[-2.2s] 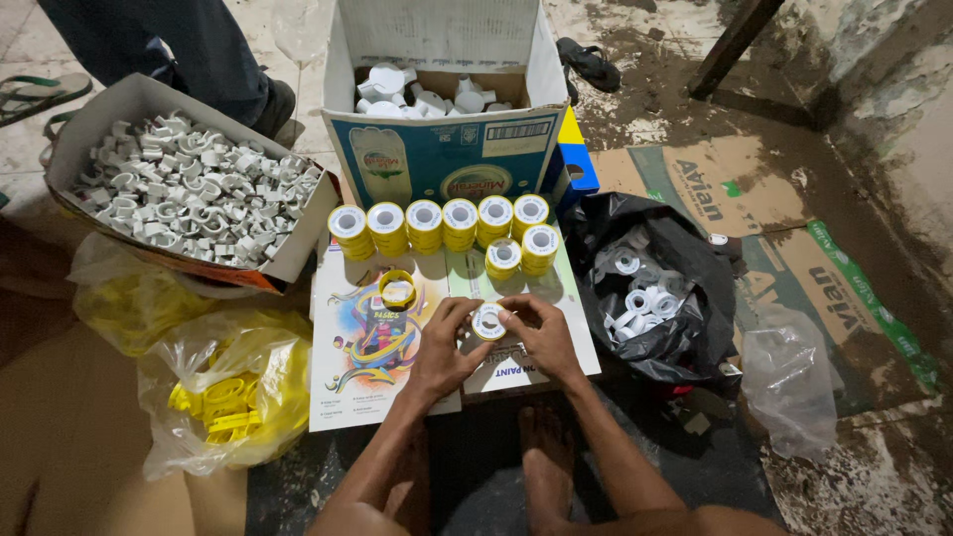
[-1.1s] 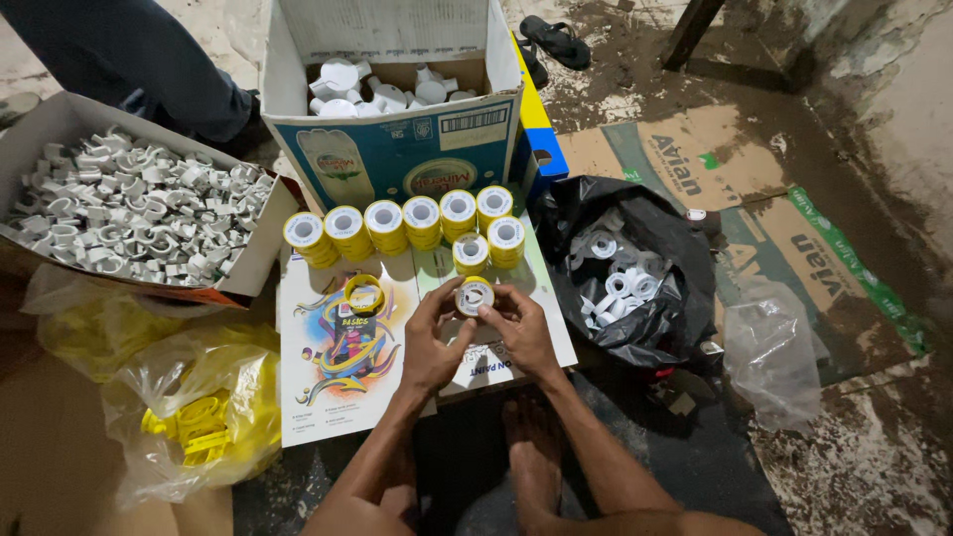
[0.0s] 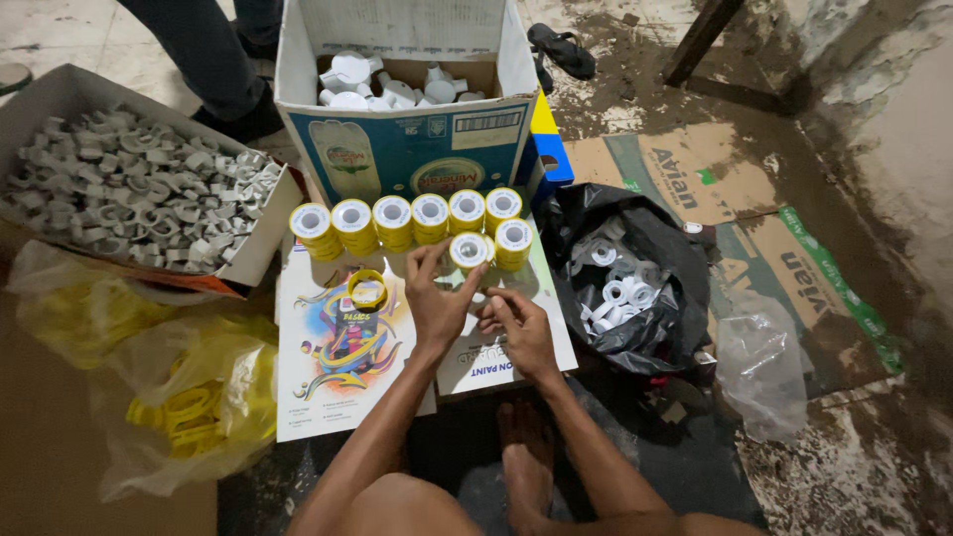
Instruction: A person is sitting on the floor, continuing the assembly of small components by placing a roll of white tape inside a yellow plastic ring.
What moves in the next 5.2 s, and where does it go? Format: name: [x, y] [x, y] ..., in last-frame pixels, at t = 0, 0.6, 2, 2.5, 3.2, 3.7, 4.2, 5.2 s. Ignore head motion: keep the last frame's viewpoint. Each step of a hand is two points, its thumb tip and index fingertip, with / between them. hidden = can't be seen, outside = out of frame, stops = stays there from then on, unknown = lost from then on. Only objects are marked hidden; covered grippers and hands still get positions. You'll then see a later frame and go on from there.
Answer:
yellow plastic ring: [366, 289] [366, 289] [360, 293] [461, 315] stops
left hand: [480, 267]/[449, 239] [490, 268]/[458, 238] [379, 303]/[337, 284] [476, 338]/[454, 299] stops
right hand: [495, 300]/[487, 292] [496, 301]/[486, 294] [490, 307]/[483, 298] [492, 305]/[487, 297] [615, 272]/[614, 264] [603, 277]/[606, 254] [598, 278]/[608, 269] [604, 275]/[613, 267]

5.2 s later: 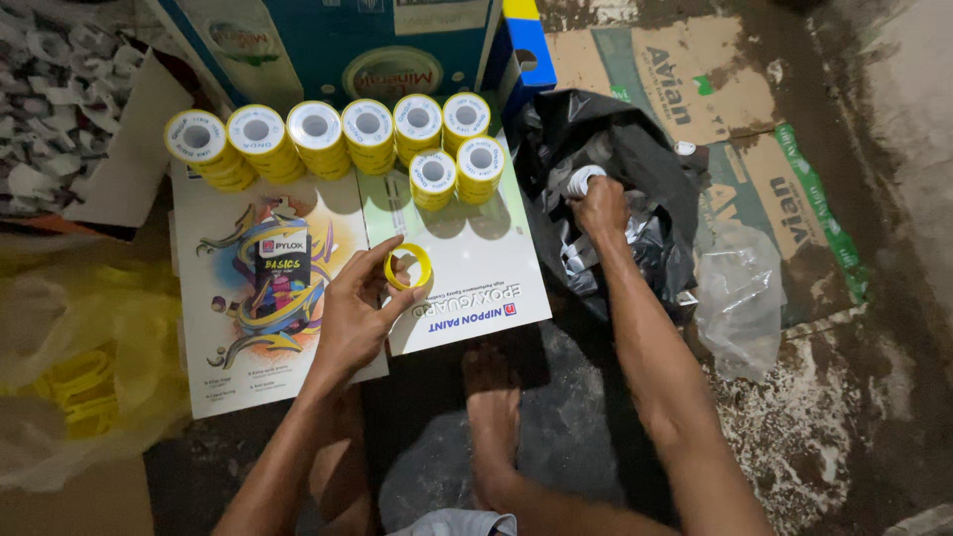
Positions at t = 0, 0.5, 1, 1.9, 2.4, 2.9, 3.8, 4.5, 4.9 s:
stack of white tape rolls: [585, 182] [577, 191] [514, 221] [508, 230] stops
white tape roll: hidden hidden hidden [519, 226] [521, 228] [411, 262] [411, 269] [415, 276] [414, 277]
left hand: [421, 293]/[399, 238] [419, 292]/[394, 235] [417, 297]/[392, 239] [410, 294]/[394, 238] [408, 290]/[390, 233] [409, 287]/[392, 234] [397, 279]/[393, 243] stops
right hand: [578, 204]/[588, 194] [567, 222]/[598, 206] [512, 260]/[524, 234] [511, 258]/[516, 227] [505, 252]/[516, 204] [397, 287]/[415, 237] [418, 268]/[419, 239] [415, 269]/[416, 245] [414, 266]/[414, 249]

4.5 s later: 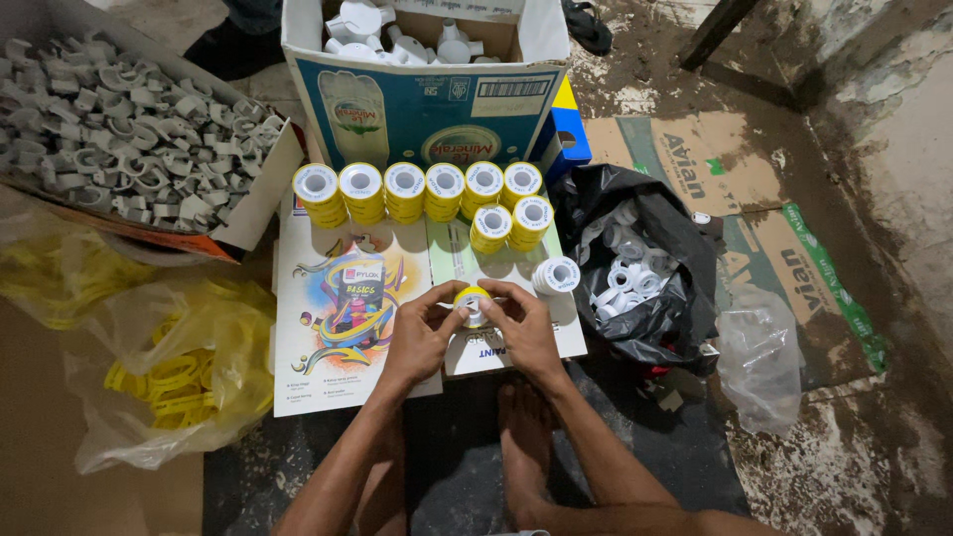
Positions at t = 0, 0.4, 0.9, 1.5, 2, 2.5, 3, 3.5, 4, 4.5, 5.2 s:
yellow plastic ring: [474, 305] [474, 305] [473, 291] [493, 220] stops
white tape roll: [474, 310] [474, 309] [473, 290] [493, 217] stops
left hand: [467, 313]/[467, 286] [467, 313]/[469, 286] [483, 311]/[463, 269] [514, 238]/[480, 199] [511, 238]/[477, 204] [507, 251]/[463, 210] [427, 301]/[419, 279] [149, 399]/[156, 368] [175, 432]/[141, 345] [187, 421]/[172, 354] [166, 404]/[165, 341]
right hand: [478, 301]/[479, 282] [478, 298]/[478, 285] [511, 283]/[494, 278] [483, 303]/[480, 294] [485, 304]/[480, 298] [487, 304]/[480, 298] [489, 302]/[485, 295] [486, 303]/[481, 296] [484, 307]/[479, 299] stops

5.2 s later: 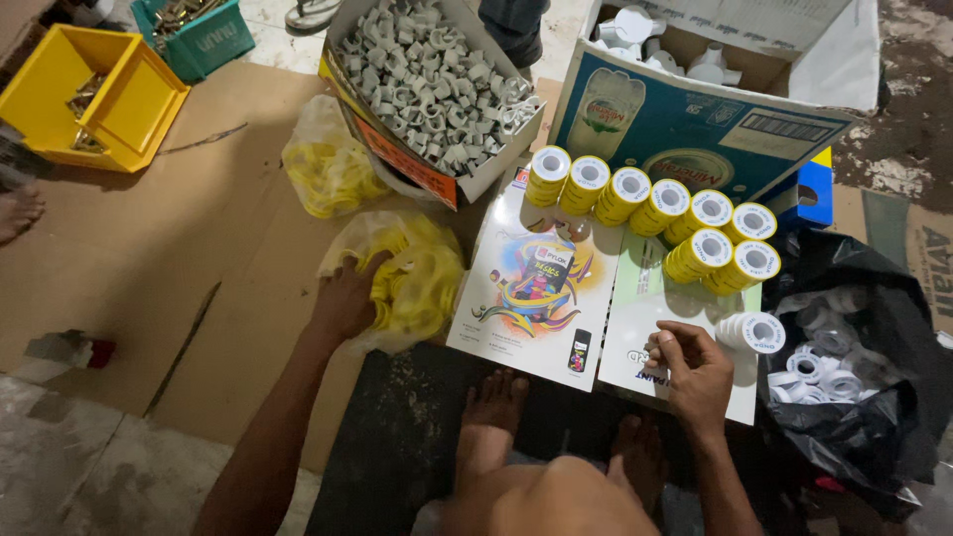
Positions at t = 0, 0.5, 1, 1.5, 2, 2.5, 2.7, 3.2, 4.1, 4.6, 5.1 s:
bunch of yellow plastic rings: hidden hidden hidden [386, 290] [378, 283] [560, 279] [625, 281] [675, 287] [737, 295] [742, 301] [731, 289]
white tape roll in yellow ring: hidden hidden hidden hidden hidden [551, 271] [617, 286] [630, 308] [675, 302] [679, 308] [678, 309]
left hand: [369, 301]/[386, 252] [384, 305]/[406, 255] [387, 301]/[408, 264] [381, 301]/[385, 281] [359, 301]/[367, 272] [531, 282]/[535, 246] [594, 306]/[616, 287] [605, 324]/[639, 291] [616, 338]/[652, 260] [605, 306]/[639, 251] [571, 294]/[627, 245]
right hand: [663, 334]/[659, 326] [661, 334]/[658, 326] [660, 335]/[656, 326] [663, 335]/[658, 327] [664, 337]/[660, 328] [662, 331]/[659, 323] [669, 325]/[676, 300] [656, 312]/[657, 282] [665, 318]/[677, 314] [665, 321]/[682, 316] [665, 323]/[688, 310]

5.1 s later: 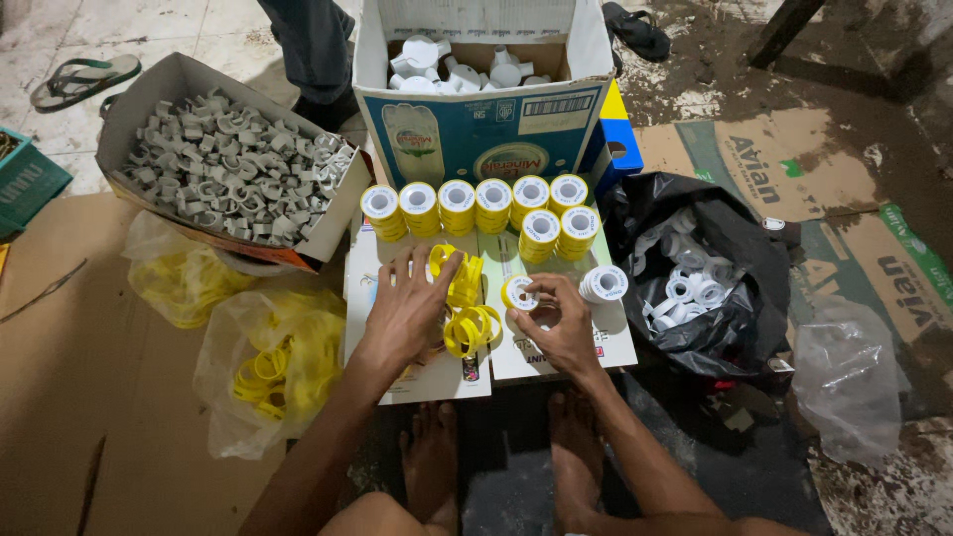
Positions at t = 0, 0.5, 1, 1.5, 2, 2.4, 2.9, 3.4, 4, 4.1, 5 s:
white tape roll in yellow ring: [520, 293] [523, 294] [520, 301] [518, 297] [522, 299] [520, 300] [523, 299] [522, 294] [504, 280] [494, 258] [494, 258]
left hand: [429, 316]/[455, 255] [510, 283]/[495, 283] [518, 299]/[511, 289] [516, 294]/[511, 282] [518, 298]/[513, 289] [517, 299]/[512, 290] [524, 296]/[511, 270] [526, 330]/[510, 276] [493, 318]/[476, 289] [490, 327]/[477, 309] [476, 355]/[479, 347]
right hand: [513, 310]/[530, 290] [518, 314]/[537, 283] [535, 289]/[525, 279] [524, 299]/[520, 280] [525, 298]/[524, 279] [528, 295]/[525, 285] [535, 291]/[533, 276] [527, 286]/[532, 272] [509, 298]/[510, 289] [508, 288]/[506, 283] [477, 315]/[474, 282]

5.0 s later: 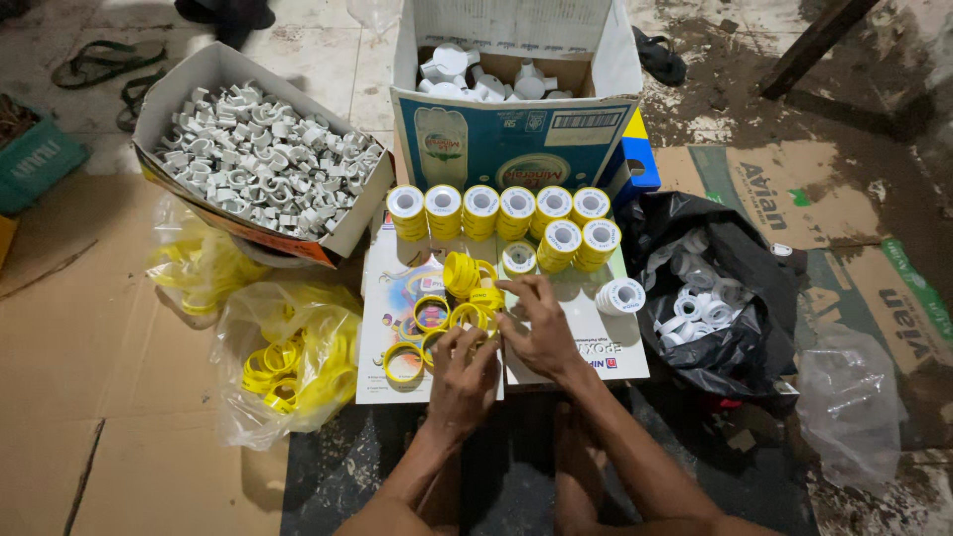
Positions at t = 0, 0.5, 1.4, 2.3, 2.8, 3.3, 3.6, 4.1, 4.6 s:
yellow plastic ring: [487, 302] [532, 310] [538, 310] [541, 315] stops
white tape roll: [627, 295] [627, 295] [626, 291] [550, 313] [543, 319] [543, 327] [542, 326] [541, 327] [536, 318]
left hand: [494, 354]/[498, 347] [518, 338]/[506, 320] [533, 317]/[533, 296] [533, 322]/[537, 302] [540, 327]/[538, 305] [539, 328]/[537, 311] [541, 328]/[540, 311] [542, 325]/[542, 314] [532, 314]/[530, 310]
right hand: [496, 315]/[496, 282] [540, 327]/[538, 313] [608, 302]/[636, 287] [540, 333]/[559, 303] [549, 323]/[557, 292] [550, 321]/[551, 305] [549, 321]/[550, 307] [543, 320]/[542, 309] [537, 338]/[549, 297]

